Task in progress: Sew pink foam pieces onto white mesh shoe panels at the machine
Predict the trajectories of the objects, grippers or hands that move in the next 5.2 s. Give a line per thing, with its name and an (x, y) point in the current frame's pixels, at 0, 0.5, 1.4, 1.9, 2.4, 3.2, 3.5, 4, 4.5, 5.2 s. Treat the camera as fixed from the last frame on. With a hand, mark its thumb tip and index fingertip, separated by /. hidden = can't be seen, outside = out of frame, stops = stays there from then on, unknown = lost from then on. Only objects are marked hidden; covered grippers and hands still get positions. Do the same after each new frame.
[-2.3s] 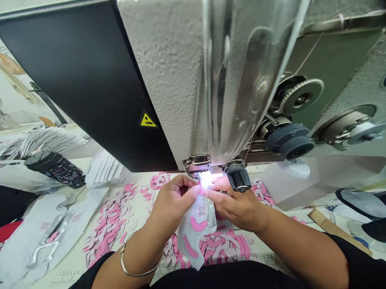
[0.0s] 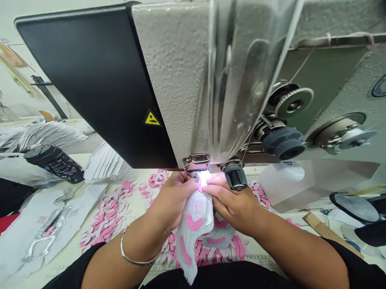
white mesh shoe panel with pink pieces: (195, 223) (196, 222) (195, 226) (195, 222) (194, 222) (195, 220) (196, 220) (195, 218) (190, 214) (190, 199)
left hand: (202, 182)/(196, 181) (200, 179)/(196, 174) (199, 187)/(194, 185) (203, 183)/(201, 182) (202, 186)/(200, 183) (202, 183)/(196, 181) (201, 184)/(196, 180) (199, 182)/(194, 180) (200, 183)/(195, 184) (192, 179)/(191, 172)
right hand: (213, 194)/(203, 190) (213, 193)/(203, 192) (214, 194)/(204, 192) (212, 192)/(202, 190) (213, 194)/(202, 189) (213, 194)/(203, 190) (213, 191)/(204, 189) (214, 190)/(206, 190) (212, 193)/(202, 185) (205, 201)/(201, 186)

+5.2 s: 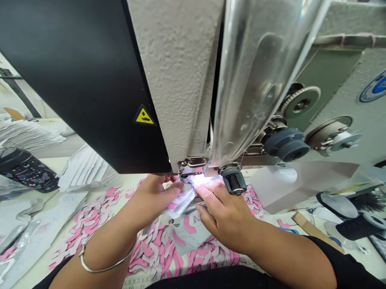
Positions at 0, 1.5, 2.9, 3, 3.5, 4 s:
white mesh shoe panel with pink pieces: (183, 206) (193, 206) (189, 208) (187, 207) (191, 207) (187, 225)
left hand: (185, 184)/(184, 177) (192, 198)/(187, 184) (184, 188)/(185, 177) (180, 191)/(179, 187) (184, 204)/(181, 200) (189, 191)/(184, 199)
right hand: (199, 208)/(195, 191) (210, 198)/(199, 195) (200, 209)/(195, 200) (201, 208)/(196, 200) (203, 203)/(196, 191) (209, 190)/(202, 183)

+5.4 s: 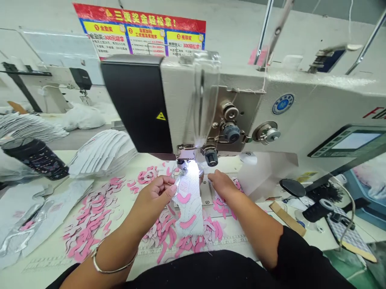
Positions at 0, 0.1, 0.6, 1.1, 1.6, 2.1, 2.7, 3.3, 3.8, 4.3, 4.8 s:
white mesh shoe panel with pink pieces: (189, 197) (189, 197) (188, 189) (187, 184) (191, 200) (186, 200) (185, 200) (183, 201) (175, 197) (174, 191) (178, 189)
curved pink foam piece: hidden hidden (202, 193) (187, 204) (189, 176) (191, 180) (191, 177) (191, 177) (190, 176) (188, 173) (187, 172)
left hand: (177, 186)/(176, 183) (176, 188)/(175, 186) (195, 209)/(195, 210) (188, 207)/(186, 219) (185, 180)/(182, 179) (187, 185)/(187, 182) (188, 176)/(184, 183) (188, 175)/(184, 182) (188, 175)/(185, 178) (187, 171)/(185, 175) (187, 171)/(187, 174)
right hand: (209, 183)/(210, 178) (210, 182)/(211, 176) (207, 196)/(204, 198) (188, 209)/(190, 208) (194, 175)/(195, 179) (196, 178)/(199, 179) (194, 174)/(199, 177) (193, 174)/(198, 178) (205, 181)/(195, 175) (197, 183)/(188, 176) (198, 181)/(190, 177)

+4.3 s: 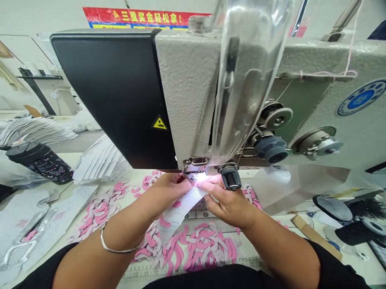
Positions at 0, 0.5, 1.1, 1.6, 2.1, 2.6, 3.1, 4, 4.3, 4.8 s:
white mesh shoe panel with pink pieces: (181, 207) (185, 204) (186, 203) (186, 203) (185, 201) (200, 191) stops
left hand: (195, 182)/(193, 186) (196, 183)/(195, 185) (197, 182)/(196, 187) (195, 184)/(194, 186) (193, 184)/(194, 187) (199, 196)/(200, 190) (197, 195)/(200, 191) (193, 195)/(197, 190) (192, 196)/(196, 190) (191, 196)/(197, 187)
right hand: (208, 196)/(197, 188) (209, 193)/(198, 188) (209, 194)/(197, 188) (209, 194)/(196, 188) (207, 195)/(196, 188) (213, 190)/(209, 181) (211, 193)/(204, 184) (207, 197)/(200, 193) (207, 199)/(199, 192) (209, 195)/(199, 188)

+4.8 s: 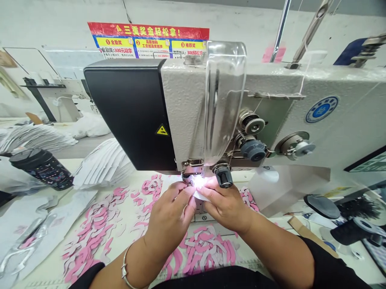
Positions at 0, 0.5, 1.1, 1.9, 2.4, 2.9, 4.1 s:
white mesh shoe panel with pink pieces: (198, 193) (195, 195) (194, 192) (182, 182) (173, 176) stops
left hand: (190, 198)/(195, 188) (189, 195)/(194, 189) (187, 193)/(190, 185) (184, 209)/(188, 193) (132, 254)/(136, 250) (129, 261)/(133, 261) (122, 262)/(128, 261)
right hand: (207, 196)/(197, 190) (201, 205)/(194, 191) (203, 201)/(195, 190) (206, 193)/(199, 187) unknown

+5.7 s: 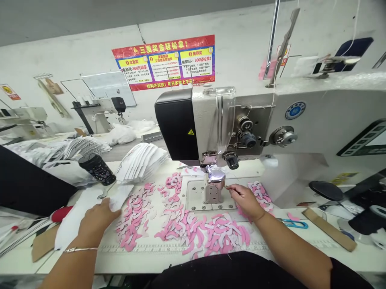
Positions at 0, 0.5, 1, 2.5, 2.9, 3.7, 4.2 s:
white mesh shoe panel with silver trim: hidden (102, 207) hidden (238, 183) (237, 184) (230, 179) (219, 180)
curved pink foam piece: hidden hidden hidden hidden hidden (211, 203) (201, 178)
right hand: (231, 190)/(226, 189) (230, 190)/(226, 189) (216, 211)/(209, 204) (259, 182)/(256, 185) (255, 189)/(255, 191) (215, 204)/(219, 213) (218, 188)/(215, 187)

